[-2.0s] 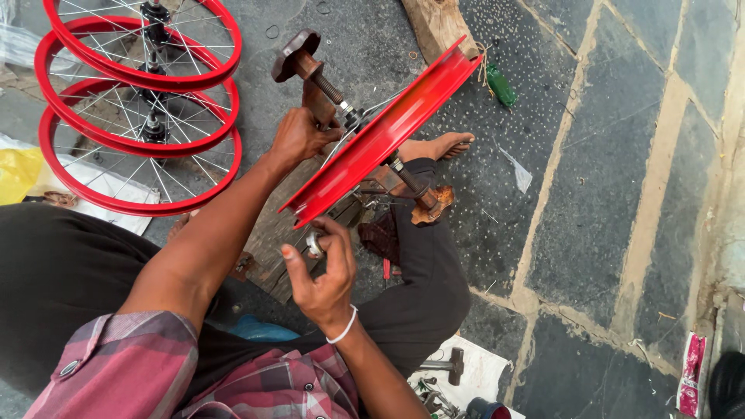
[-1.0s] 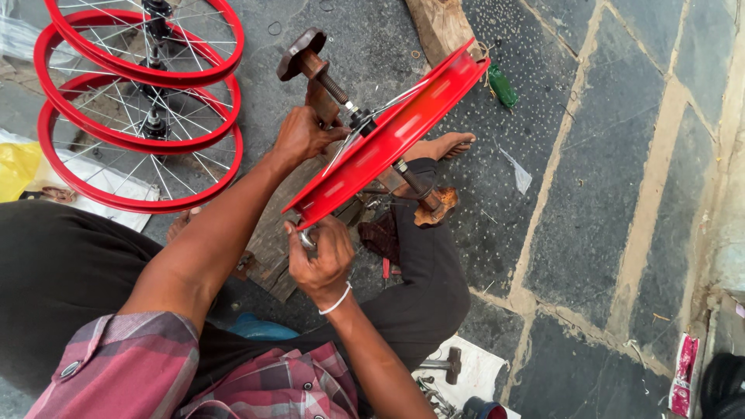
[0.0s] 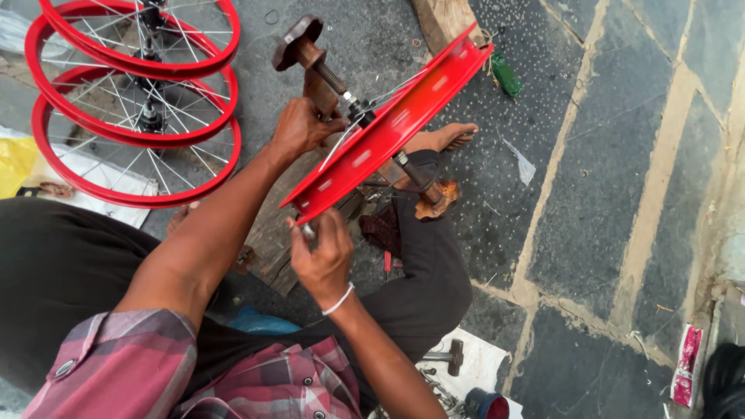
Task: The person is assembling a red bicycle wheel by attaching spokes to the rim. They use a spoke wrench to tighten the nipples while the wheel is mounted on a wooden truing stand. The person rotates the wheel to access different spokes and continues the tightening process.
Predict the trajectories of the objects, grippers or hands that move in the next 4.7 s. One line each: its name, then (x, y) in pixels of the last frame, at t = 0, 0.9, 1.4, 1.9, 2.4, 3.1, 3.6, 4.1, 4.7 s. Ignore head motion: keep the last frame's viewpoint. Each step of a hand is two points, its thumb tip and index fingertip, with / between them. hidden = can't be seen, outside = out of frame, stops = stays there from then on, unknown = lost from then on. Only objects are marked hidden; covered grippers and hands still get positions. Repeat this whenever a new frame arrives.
red spoked bicycle wheel: (387, 125) (381, 101) (397, 126) (398, 135) (398, 132) (411, 115) (411, 116) (403, 132) (406, 151)
small round metal spoke wrench: (307, 232) (371, 219) (373, 216) (400, 226) (395, 211) (399, 196) (400, 195) (427, 205) (457, 217)
left hand: (345, 123)/(335, 124) (326, 144)/(312, 120) (360, 250)/(345, 201) (389, 231)/(383, 187) (390, 227)/(366, 202) (389, 209)/(370, 180) (396, 212)/(381, 163) (211, 402)/(228, 352) (366, 187)/(374, 172)
right hand: (292, 221)/(308, 220) (363, 228)/(366, 220) (365, 222)/(377, 192) (371, 228)/(398, 202) (378, 207)/(395, 181) (385, 195)/(392, 157) (392, 192)/(398, 181) (414, 178)/(415, 171) (459, 235)/(451, 220)

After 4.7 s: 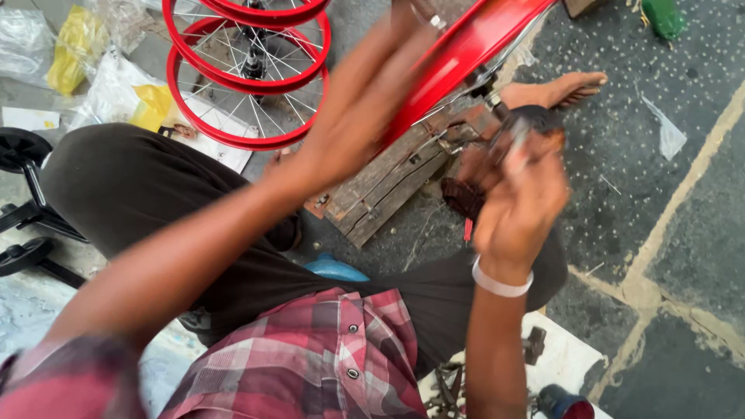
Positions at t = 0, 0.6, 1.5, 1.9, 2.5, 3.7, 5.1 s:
red spoked bicycle wheel: (466, 56) (428, 60) (435, 64) (435, 64) (458, 41) (451, 44) (425, 19)
small round metal spoke wrench: (518, 134) (396, 200) (371, 177) (364, 151) hidden hidden hidden
left hand: (407, 80)/(423, 73) (357, 50)/(356, 43) (408, 53)/(402, 50) (405, 52)/(398, 50) (337, 32)/(340, 39) (362, 148)/(347, 108) (412, 83)/(372, 3)
right hand: (518, 156)/(510, 139) (401, 207)/(391, 208) (372, 181)/(363, 182) (361, 156)/(357, 152) (421, 127)/(420, 101) (430, 119)/(426, 98) (417, 126)/(424, 103)

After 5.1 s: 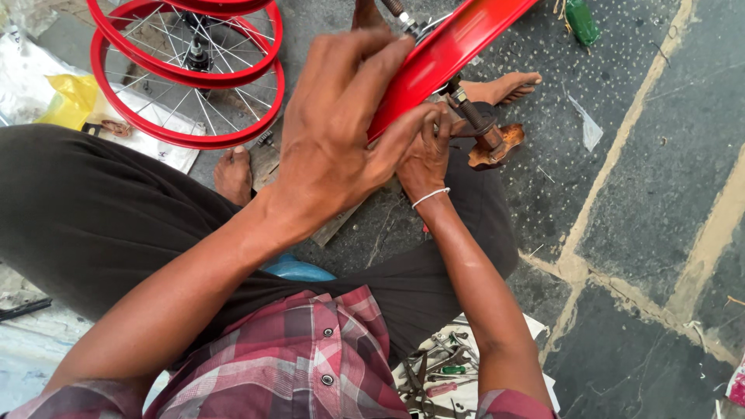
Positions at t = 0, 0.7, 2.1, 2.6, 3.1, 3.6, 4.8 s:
red spoked bicycle wheel: (448, 52) (429, 58) (633, 91) (648, 90) (664, 89) (634, 70) (676, 87)
small round metal spoke wrench: hidden (402, 105) hidden hidden (510, 79) (468, 98) hidden
left hand: (428, 115)/(399, 36) (352, 153)/(331, 130) (478, 147)/(474, 77) (473, 144)/(465, 67) (455, 107)/(446, 93) (459, 94)/(426, 107) (468, 87)/(428, 113)
right hand: (396, 133)/(405, 111) (403, 128)/(407, 106) (470, 120)/(477, 51) (446, 111)/(473, 86) (501, 73)/(503, 58) (456, 112)/(472, 92) (472, 94)/(472, 84)

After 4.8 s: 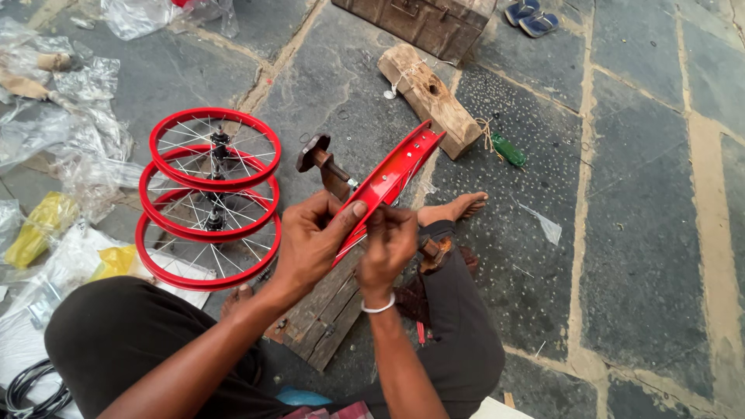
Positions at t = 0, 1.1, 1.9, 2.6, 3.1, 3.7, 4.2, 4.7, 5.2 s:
red spoked bicycle wheel: (387, 186) (390, 226) (361, 185) (342, 177) (342, 177) (342, 177) (344, 175) (363, 182) (331, 176)
small round metal spoke wrench: hidden hidden (372, 331) (348, 317) (377, 299) (368, 276) (356, 274) (351, 290) (351, 249)
left hand: (361, 210)/(345, 231) (353, 192)/(339, 208) (329, 211)/(326, 199) (360, 208)/(348, 209) (384, 212)/(371, 213) (381, 208)/(373, 205) (383, 208)/(377, 202) (384, 210)/(378, 205) (379, 210)/(372, 204)
right hand: (378, 215)/(382, 210) (372, 203)/(363, 198) (375, 333)/(369, 335) (348, 324)/(347, 323) (369, 309)/(376, 304) (366, 283)/(364, 282) (335, 278)/(355, 282) (340, 278)/(345, 274) (339, 243)/(354, 259)

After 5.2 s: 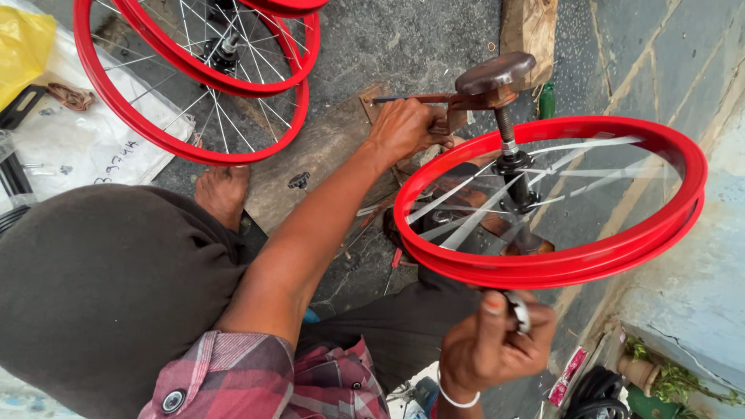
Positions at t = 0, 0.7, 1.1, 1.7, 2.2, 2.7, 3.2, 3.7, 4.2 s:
red spoked bicycle wheel: (549, 201) (553, 205) (537, 178) (516, 239) (532, 205) (537, 226) (527, 220) (550, 226) (544, 238)
small round metal spoke wrench: (518, 313) (419, 267) (389, 249) (462, 265) (489, 225) (526, 249) (534, 235) (553, 254) (551, 267)
left hand: (451, 146)/(441, 126) (453, 147)/(441, 127) (422, 137)/(411, 98) (435, 263)/(414, 256) (513, 245)/(487, 232) (553, 254)/(519, 237) (569, 253)/(537, 238) (579, 262)/(551, 247) (580, 287)/(555, 259)
right hand: (502, 292)/(507, 317) (400, 242)/(417, 230) (380, 250)/(387, 240) (447, 274)/(472, 258) (492, 217)/(505, 215) (516, 254)/(541, 236) (540, 252)/(536, 213) (530, 244)/(577, 229) (536, 255)/(569, 256)

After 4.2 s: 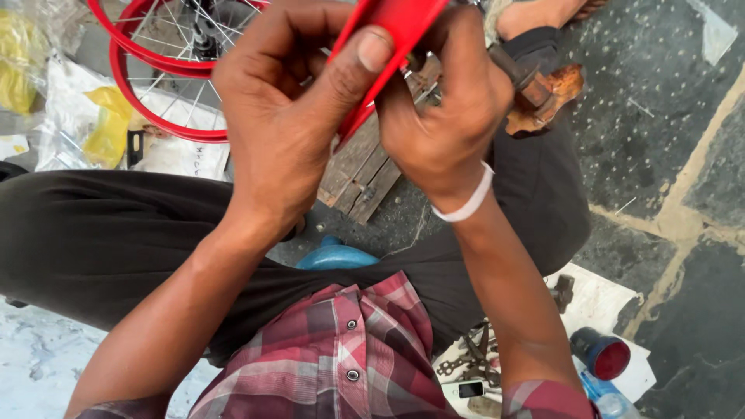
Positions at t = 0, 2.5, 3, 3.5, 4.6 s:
red spoked bicycle wheel: (393, 29) hidden hidden outside (351, 76)
dark maroon rag: hidden (701, 303) (456, 387) outside hidden
right hand: (383, 56)/(406, 26) (536, 313)/(531, 312) (497, 360)/(493, 358) (720, 275)/(712, 272) (326, 46)/(337, 48)

